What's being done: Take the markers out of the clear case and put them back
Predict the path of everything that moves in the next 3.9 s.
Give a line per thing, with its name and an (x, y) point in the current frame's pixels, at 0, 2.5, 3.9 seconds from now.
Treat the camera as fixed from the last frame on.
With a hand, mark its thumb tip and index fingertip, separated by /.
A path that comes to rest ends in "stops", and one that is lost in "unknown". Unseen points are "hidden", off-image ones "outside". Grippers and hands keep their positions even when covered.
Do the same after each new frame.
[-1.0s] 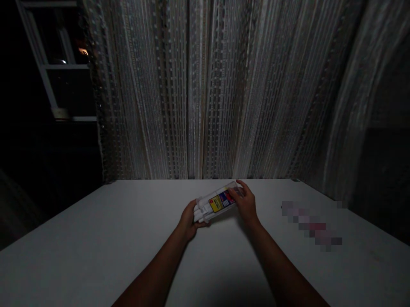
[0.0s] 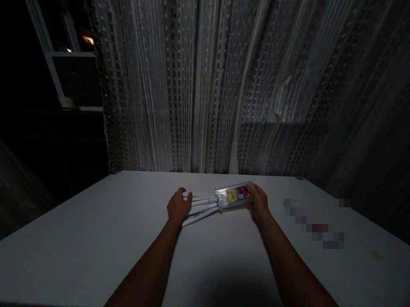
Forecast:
clear plastic marker case: (234, 196) (231, 187) (233, 189)
bunch of white markers: (201, 206) (187, 214) (188, 218)
left hand: (190, 193)/(187, 192) (167, 200)/(162, 199) (185, 188)/(184, 185)
right hand: (246, 184)/(247, 182) (230, 201)/(236, 191) (191, 217)/(194, 203)

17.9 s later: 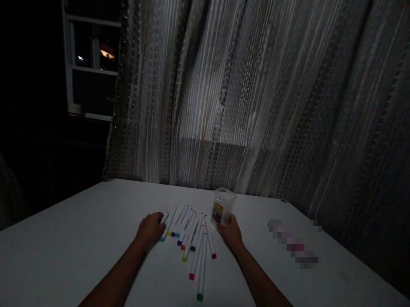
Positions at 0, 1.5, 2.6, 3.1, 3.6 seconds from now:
clear plastic marker case: (222, 208) (209, 209) stops
white marker with green cap: (161, 222) (189, 208) (228, 195) (225, 206) (225, 206)
left hand: (162, 224)/(164, 218) (186, 204)/(184, 209) (206, 186)/(207, 179) (202, 193)/(204, 191) (204, 192)/(203, 190)
right hand: (218, 222)/(224, 214) (204, 224)/(210, 215) (203, 229)/(208, 218) stops

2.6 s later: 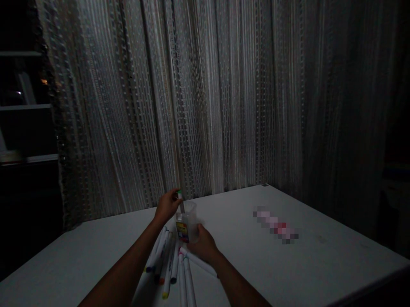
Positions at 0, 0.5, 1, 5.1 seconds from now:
white marker with green cap: (182, 206) (182, 219) (182, 219) hidden
white marker with red cap: (201, 263) (201, 263) (201, 263) (176, 240)
left hand: (181, 198)/(181, 191) (179, 207)/(181, 204) (181, 204)/(180, 203) (158, 227)/(158, 226)

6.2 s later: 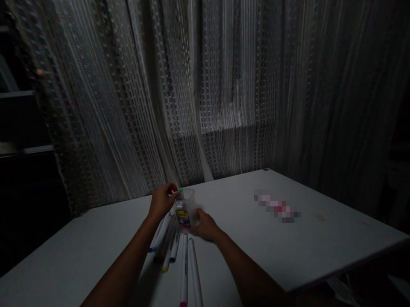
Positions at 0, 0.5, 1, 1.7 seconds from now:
left hand: (177, 192)/(176, 191) (183, 194)/(182, 188) (189, 193)/(189, 193) (179, 189)/(182, 186)

